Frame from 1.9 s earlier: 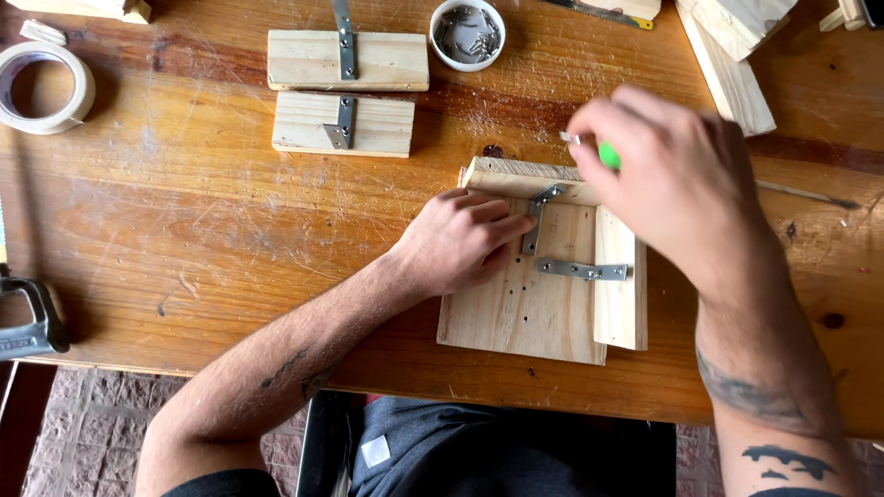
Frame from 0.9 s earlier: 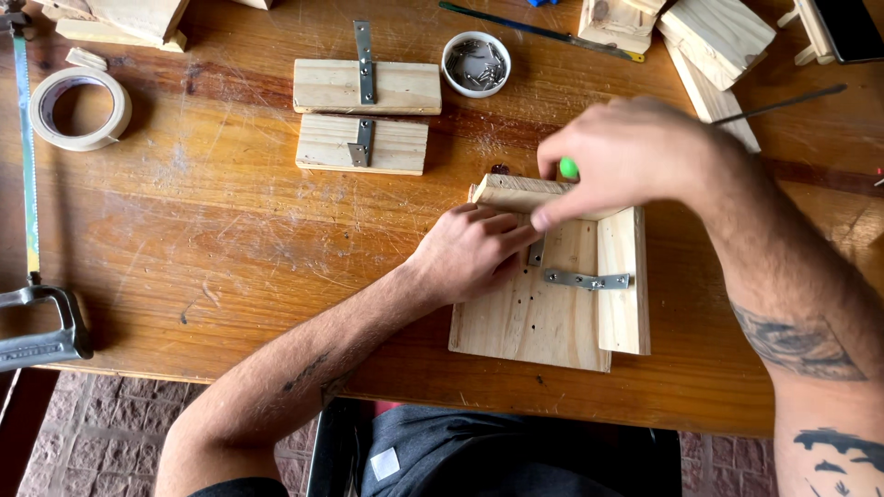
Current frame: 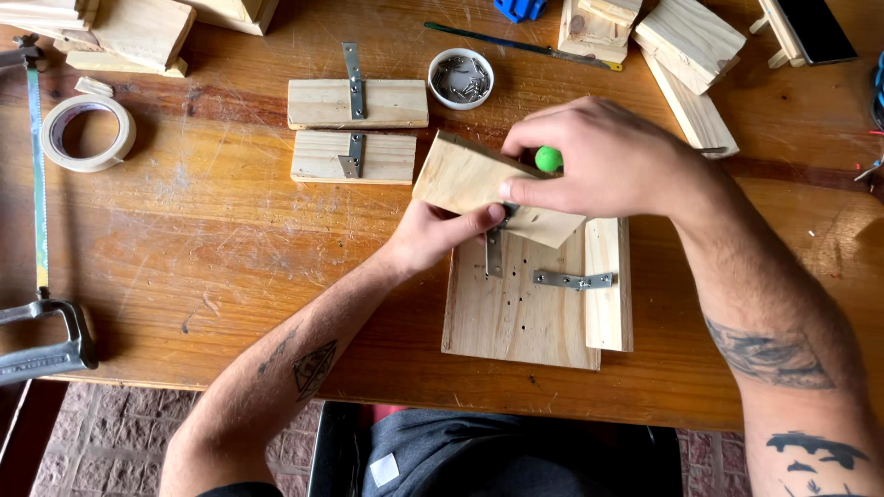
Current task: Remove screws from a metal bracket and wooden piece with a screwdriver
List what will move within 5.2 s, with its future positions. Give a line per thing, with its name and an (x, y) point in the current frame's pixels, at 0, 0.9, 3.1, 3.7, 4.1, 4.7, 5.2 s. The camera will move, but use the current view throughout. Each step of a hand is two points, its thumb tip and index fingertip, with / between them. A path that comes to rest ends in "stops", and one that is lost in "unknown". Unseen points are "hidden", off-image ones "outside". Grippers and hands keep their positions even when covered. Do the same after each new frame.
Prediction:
green and black screwdriver: (622, 156) (881, 223) (842, 228) (626, 186) (613, 191) (612, 180) (620, 182)
square wooden board with holes: (524, 283) (524, 283) (543, 296) (558, 263) (551, 261) stops
wooden plank with metal bracket: (497, 191) (351, 230) (364, 208) stops
wooden plank with metal bracket: (608, 282) (608, 282) (587, 219) (547, 189) (545, 189) (557, 186) (556, 188)
small metal screw: hidden (605, 268) (605, 268) (605, 268) (605, 268) (554, 210) (561, 210)
left hand: (496, 211)/(498, 192) (339, 238)/(355, 253) (536, 221)/(534, 190) (511, 199)/(498, 173) (555, 262)/(539, 224) (545, 255)/(534, 214) (544, 254)/(534, 218)
right hand: (505, 190)/(520, 175) (827, 190)/(767, 181) outside (682, 110)/(681, 166) (663, 122)/(664, 174) (652, 114)/(672, 121) (634, 131)/(683, 129)

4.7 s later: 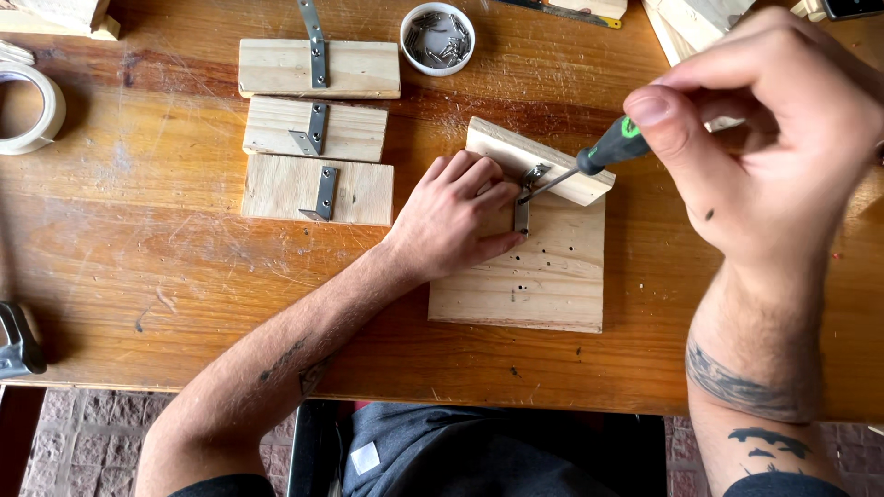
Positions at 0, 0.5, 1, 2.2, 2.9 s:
green and black screwdriver: (591, 162) (602, 164) (591, 166) (606, 150) (599, 145)
small metal screw: (521, 202) (531, 199) (544, 201) stops
right hand: (639, 83)/(664, 91) (619, 102)/(677, 100) (626, 134)/(617, 102) (677, 97)/(656, 73) (653, 101)/(643, 77)

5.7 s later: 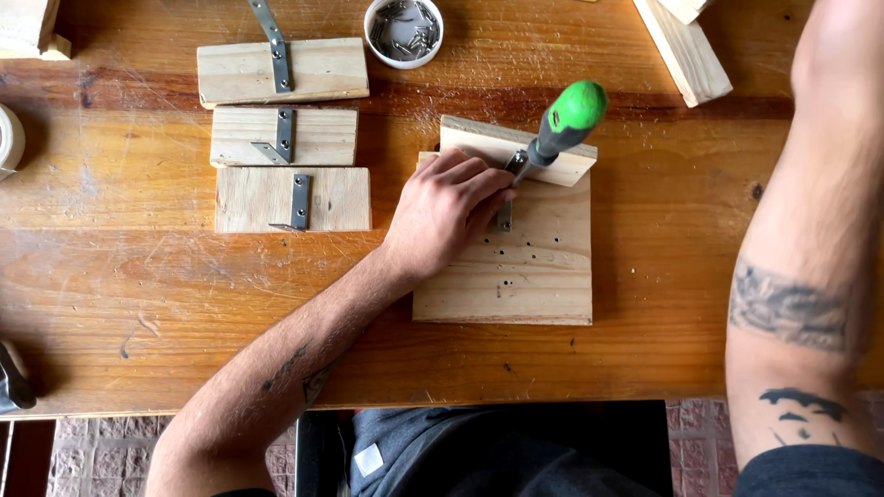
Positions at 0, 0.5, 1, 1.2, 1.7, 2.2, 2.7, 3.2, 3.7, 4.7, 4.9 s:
green and black screwdriver: (544, 149) (551, 149) (575, 147) (577, 141) (579, 144) (577, 140) (580, 147) (583, 148) (594, 134) (608, 132) (616, 118)

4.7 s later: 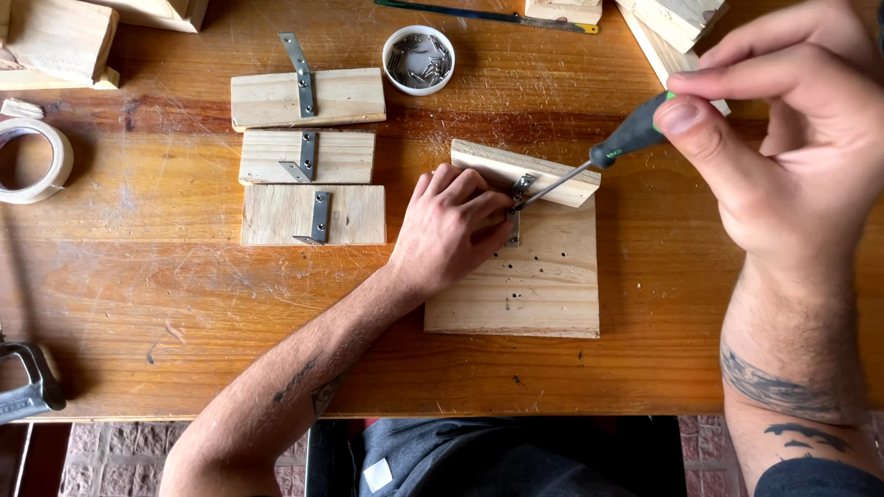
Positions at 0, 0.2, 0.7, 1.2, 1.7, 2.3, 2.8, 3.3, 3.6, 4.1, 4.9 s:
green and black screwdriver: (604, 155) (611, 142) (610, 146) (607, 144) (590, 147) (594, 192) (577, 198) (577, 222) (582, 220) (578, 217) (588, 209)
small metal screw: (514, 210) (513, 210) (513, 210) (512, 207) (515, 206) (511, 201) (464, 157) hidden hidden hidden hidden
left hand: (514, 219)/(508, 205) (512, 220)/(509, 206) (514, 220)/(509, 206) (513, 219)/(508, 206) (516, 218)/(513, 203) (517, 203)/(497, 209) (470, 159)/(468, 159) (416, 55)/(419, 54) (479, 73)/(469, 77) (519, 226)/(504, 228) (514, 243)/(507, 233)
right hand: (667, 93)/(682, 84) (694, 87)/(707, 53) (686, 108)/(694, 48) (670, 106)/(670, 35) (654, 125)/(636, 78) (646, 169)/(617, 137) (624, 176)/(595, 145) (585, 209)/(597, 173) (588, 213)/(596, 171) (589, 210)/(631, 167) (635, 189)/(675, 157)

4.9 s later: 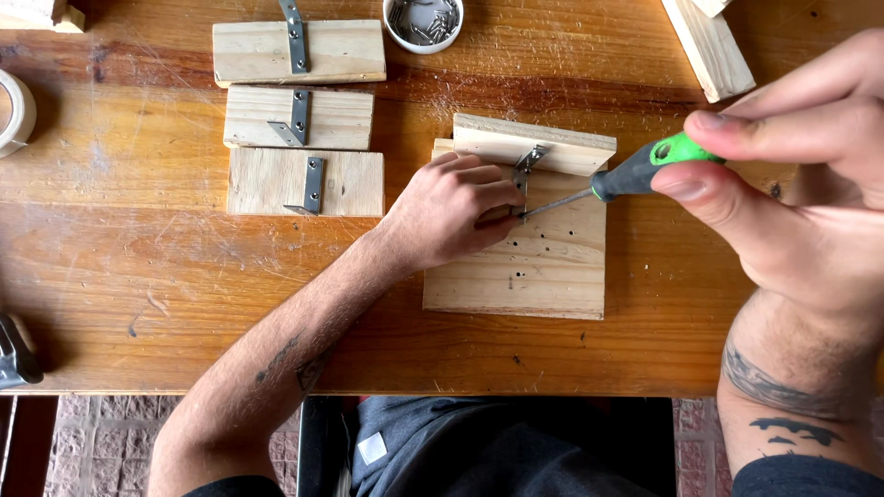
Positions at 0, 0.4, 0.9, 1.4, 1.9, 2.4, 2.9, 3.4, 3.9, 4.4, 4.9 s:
green and black screwdriver: (606, 185) (594, 202) (602, 187) (603, 185) (590, 194) (586, 204) (588, 203) (591, 188) (600, 174) (597, 174) (598, 182)
right hand: (662, 163)/(710, 128) (664, 213)/(668, 189) (681, 166)/(675, 134) (669, 173)/(665, 147) (661, 191)/(653, 165) (669, 206)/(632, 188) (655, 211)/(646, 182) (674, 179)/(641, 156) (647, 146)/(659, 118) (650, 142)/(664, 108) (685, 166)/(683, 125)

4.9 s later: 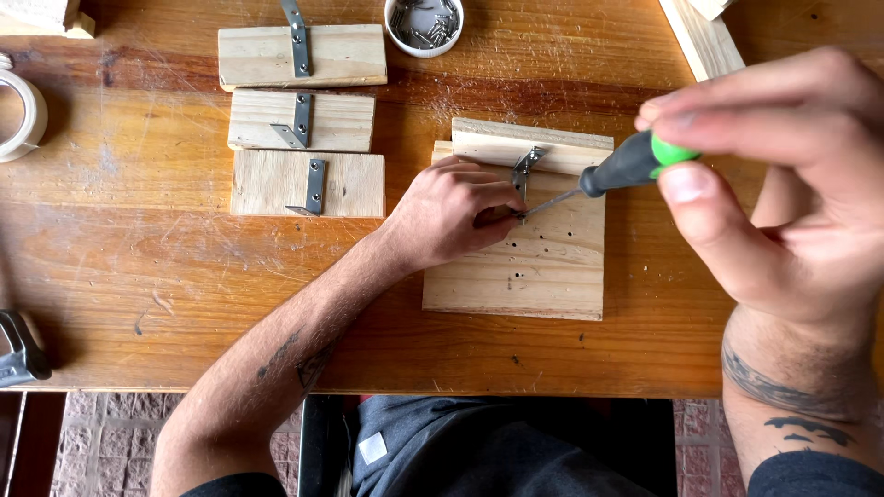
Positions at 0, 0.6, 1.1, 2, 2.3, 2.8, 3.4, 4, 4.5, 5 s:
green and black screwdriver: (595, 181) (594, 193) (586, 206) (574, 203) (627, 187) (595, 148) (590, 140) (584, 144) (585, 155) (592, 154)
small metal screw: (524, 215) (523, 218) (522, 219) (528, 219) (530, 214) (526, 218) (529, 222) (475, 133) (416, 9) hidden
left hand: (512, 218)/(512, 214) (509, 217)/(511, 214) (512, 217)/(512, 213) (513, 217)/(523, 208) (525, 220)/(521, 213) (520, 219)/(518, 219) (517, 220)/(521, 222) (467, 132)/(468, 129) (425, 15)/(428, 6) (510, 131)/(544, 119)
right hand: (681, 164)/(678, 124) (678, 185)/(661, 165) (639, 221)/(651, 184) (625, 185)/(610, 189) (700, 157)/(683, 154) (656, 104)/(646, 113) (654, 96)/(644, 98) (642, 106)/(635, 74) (639, 121)/(629, 93) (590, 163)/(613, 107)

